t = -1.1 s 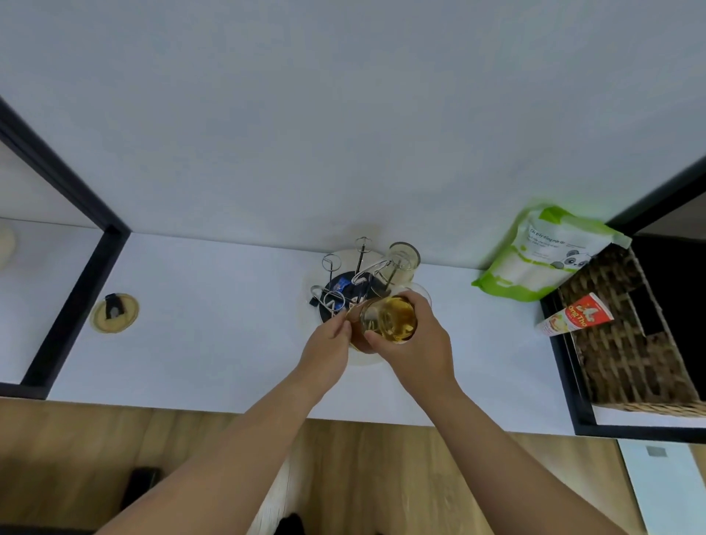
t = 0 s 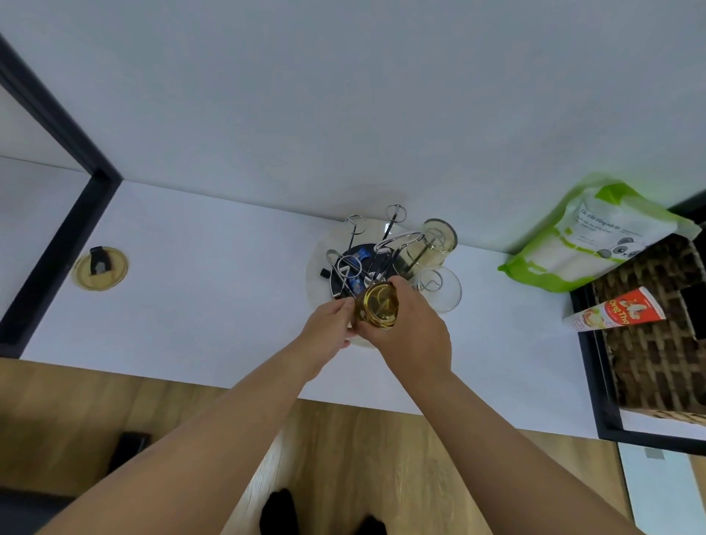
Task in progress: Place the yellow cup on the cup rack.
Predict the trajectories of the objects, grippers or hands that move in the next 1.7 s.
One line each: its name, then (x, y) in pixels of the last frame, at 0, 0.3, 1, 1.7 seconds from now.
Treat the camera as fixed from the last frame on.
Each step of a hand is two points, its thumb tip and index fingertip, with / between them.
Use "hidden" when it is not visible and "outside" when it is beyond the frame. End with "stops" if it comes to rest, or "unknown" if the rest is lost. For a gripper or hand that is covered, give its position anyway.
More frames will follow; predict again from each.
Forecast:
left hand: (351, 298)/(361, 297) (352, 294)/(365, 297) (394, 309)/(371, 274) (387, 310)/(359, 250)
right hand: (356, 318)/(393, 276) (357, 316)/(394, 273) (425, 316)/(447, 265) (403, 283)/(424, 238)

